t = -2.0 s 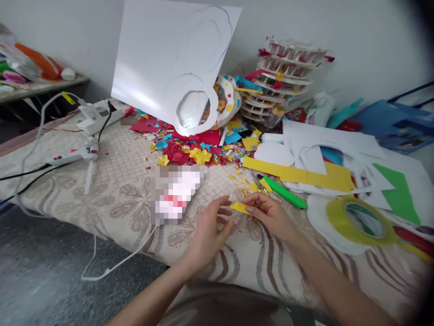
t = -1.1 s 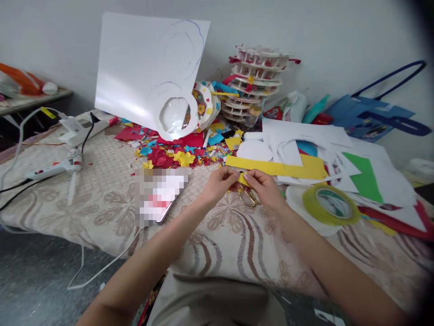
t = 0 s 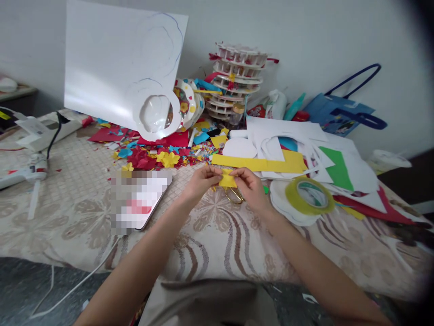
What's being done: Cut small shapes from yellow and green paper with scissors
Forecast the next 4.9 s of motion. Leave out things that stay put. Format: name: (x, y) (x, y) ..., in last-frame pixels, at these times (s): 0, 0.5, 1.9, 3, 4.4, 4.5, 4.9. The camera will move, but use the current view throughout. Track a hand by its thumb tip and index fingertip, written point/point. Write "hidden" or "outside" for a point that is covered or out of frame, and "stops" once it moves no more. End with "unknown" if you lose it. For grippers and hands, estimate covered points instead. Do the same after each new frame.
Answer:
left hand: (224, 178)/(221, 174) (221, 183)/(226, 172) (230, 178)/(227, 175) (226, 176)/(225, 178) (227, 176)/(228, 181) (229, 177)/(228, 181) (225, 174)/(227, 177)

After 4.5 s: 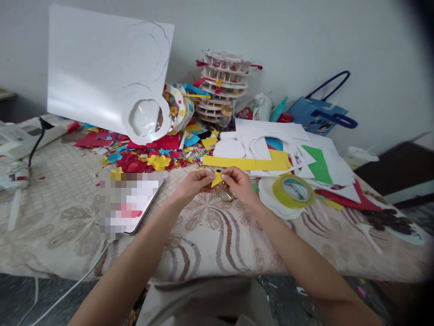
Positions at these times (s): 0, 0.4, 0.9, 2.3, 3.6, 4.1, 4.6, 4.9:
small folded yellow paper piece: (217, 179) (218, 175) (217, 174) (214, 171) (219, 179) (217, 181) (215, 186) (119, 226)
left hand: (218, 177)/(217, 180) (214, 175)/(216, 177) (216, 177)/(214, 177) (215, 176)/(211, 169) (220, 181)/(217, 183) (217, 180)/(217, 180) (212, 185)/(212, 188) (111, 229)/(118, 225)
right hand: (223, 177)/(222, 175) (223, 176)/(222, 173) (224, 180)/(223, 177) (227, 179)/(221, 176) (221, 179)/(222, 179) (225, 181)/(219, 181) (224, 181)/(217, 178) (189, 218)/(181, 214)

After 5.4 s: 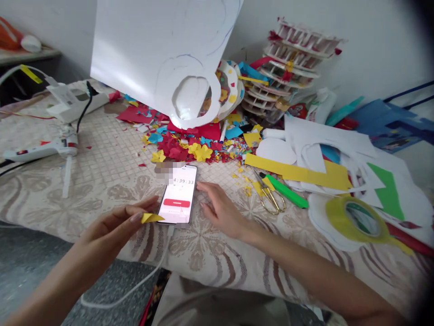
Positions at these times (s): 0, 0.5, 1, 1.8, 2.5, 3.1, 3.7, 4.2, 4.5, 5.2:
small folded yellow paper piece: (151, 218) (155, 185) (177, 160) (239, 263) (283, 191) (282, 191) (283, 193) (284, 198) (285, 198) (282, 190)
left hand: (146, 214)/(155, 209) (150, 184)/(154, 182) (171, 158)/(173, 159) (231, 270)/(237, 266) (283, 191)/(280, 191) (285, 187)/(278, 192) (288, 187)/(277, 194) (290, 193)/(279, 197) (292, 193)/(280, 196) (287, 195)/(276, 192)
right hand: (205, 205)/(196, 185) (199, 223)/(191, 200) (212, 203)/(204, 185) (247, 224)/(234, 214) (288, 193)/(282, 194) (287, 191)/(284, 196) (288, 192)/(285, 195) (288, 195)/(286, 199) (288, 194)/(288, 199) (292, 194)/(292, 184)

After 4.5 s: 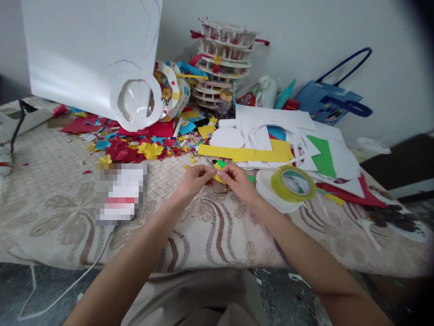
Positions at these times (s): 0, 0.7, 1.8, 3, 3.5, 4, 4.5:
small folded yellow paper piece: (218, 177) (216, 170) (215, 171) (213, 173) (214, 172) (216, 173) (215, 168)
left hand: (220, 171)/(215, 176) (218, 174)/(214, 174) (219, 179)/(216, 171) (218, 180)/(215, 168) (214, 179)/(211, 167) (217, 173)/(215, 168) (219, 169)/(215, 177)
right hand: (219, 173)/(224, 178) (224, 172)/(224, 164) (220, 172)/(225, 174) (218, 173)/(223, 178) (219, 175)/(222, 180) (216, 176)/(222, 182) (221, 172)/(221, 171)

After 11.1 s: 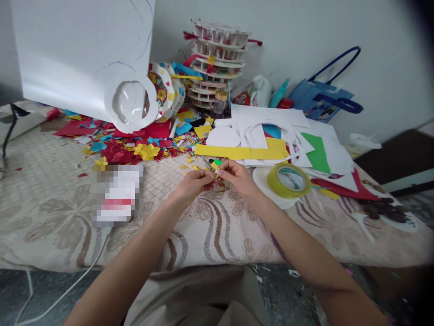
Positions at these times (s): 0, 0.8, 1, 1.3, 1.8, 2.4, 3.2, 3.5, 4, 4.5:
small folded yellow paper piece: (216, 173) (217, 173) (216, 174) (217, 172) (217, 168) (216, 172) (214, 167) (214, 167) (213, 167) (206, 166)
left hand: (219, 176)/(217, 179) (220, 180)/(220, 179) (220, 180)/(219, 180) (220, 179)/(219, 179) (219, 177)/(217, 179) (220, 177)/(218, 180) (214, 171)/(211, 179) (215, 170)/(211, 178) (213, 167)/(210, 178) (206, 163)/(201, 167)
right hand: (217, 172)/(221, 173) (217, 170)/(221, 173) (217, 170)/(221, 173) (216, 171)/(221, 172) (221, 164)/(220, 167) (218, 168)/(221, 174) (215, 171)/(218, 178) (215, 172)/(218, 177) (214, 174)/(218, 179) (216, 180)/(223, 178)

